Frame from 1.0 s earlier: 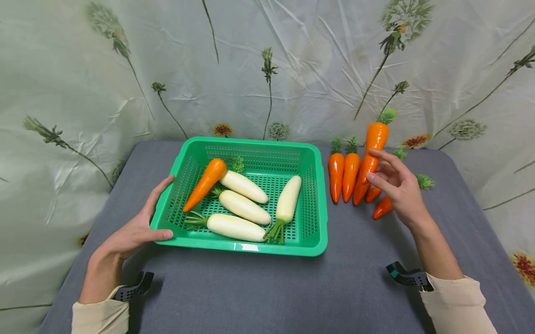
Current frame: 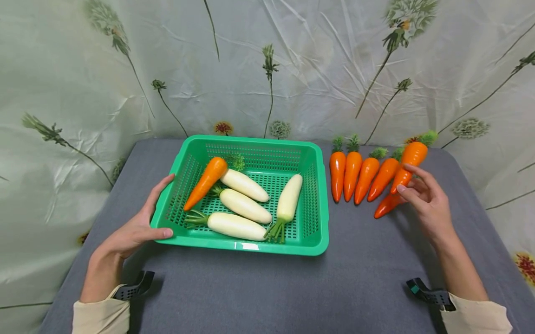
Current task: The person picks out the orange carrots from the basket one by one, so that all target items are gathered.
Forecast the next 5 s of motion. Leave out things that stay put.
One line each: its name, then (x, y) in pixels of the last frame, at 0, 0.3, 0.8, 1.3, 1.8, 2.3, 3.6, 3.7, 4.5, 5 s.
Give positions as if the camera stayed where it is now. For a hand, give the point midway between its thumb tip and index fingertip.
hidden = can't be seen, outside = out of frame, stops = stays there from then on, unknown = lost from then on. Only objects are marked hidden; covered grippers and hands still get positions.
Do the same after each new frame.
orange carrot with green top: (409, 165) (416, 172) (423, 182) (421, 189) (416, 186) stops
right hand: (402, 178) (405, 183) (411, 192) (406, 198) (407, 190) (408, 190) (355, 166) (348, 164) (295, 161) (268, 166)

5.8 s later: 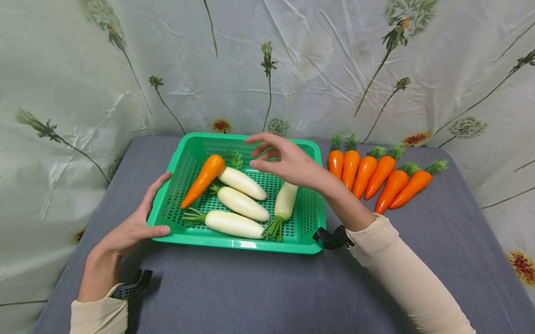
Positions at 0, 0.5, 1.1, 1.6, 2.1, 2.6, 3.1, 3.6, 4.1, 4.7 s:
orange carrot with green top: (204, 180) (204, 180) (204, 180) (200, 184) (197, 183) (203, 181) (213, 177) (226, 156) (249, 141) (287, 131)
right hand: (245, 153) (227, 157) (215, 165) (200, 174) (195, 176) (193, 174) (199, 171) (212, 149) (240, 130) (281, 118)

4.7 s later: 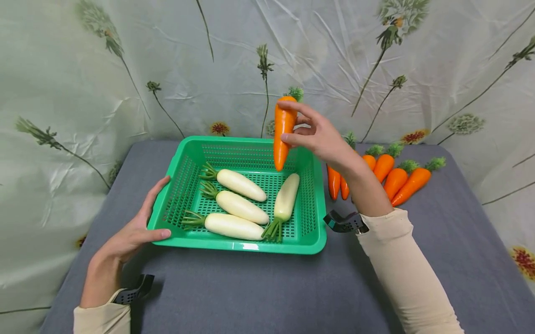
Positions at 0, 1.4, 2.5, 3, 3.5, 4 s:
orange carrot with green top: (283, 132) (359, 146) (397, 170) (409, 180) (415, 185) (418, 190)
right hand: (278, 119) (360, 135) (400, 161) (410, 171) (415, 177) (417, 182)

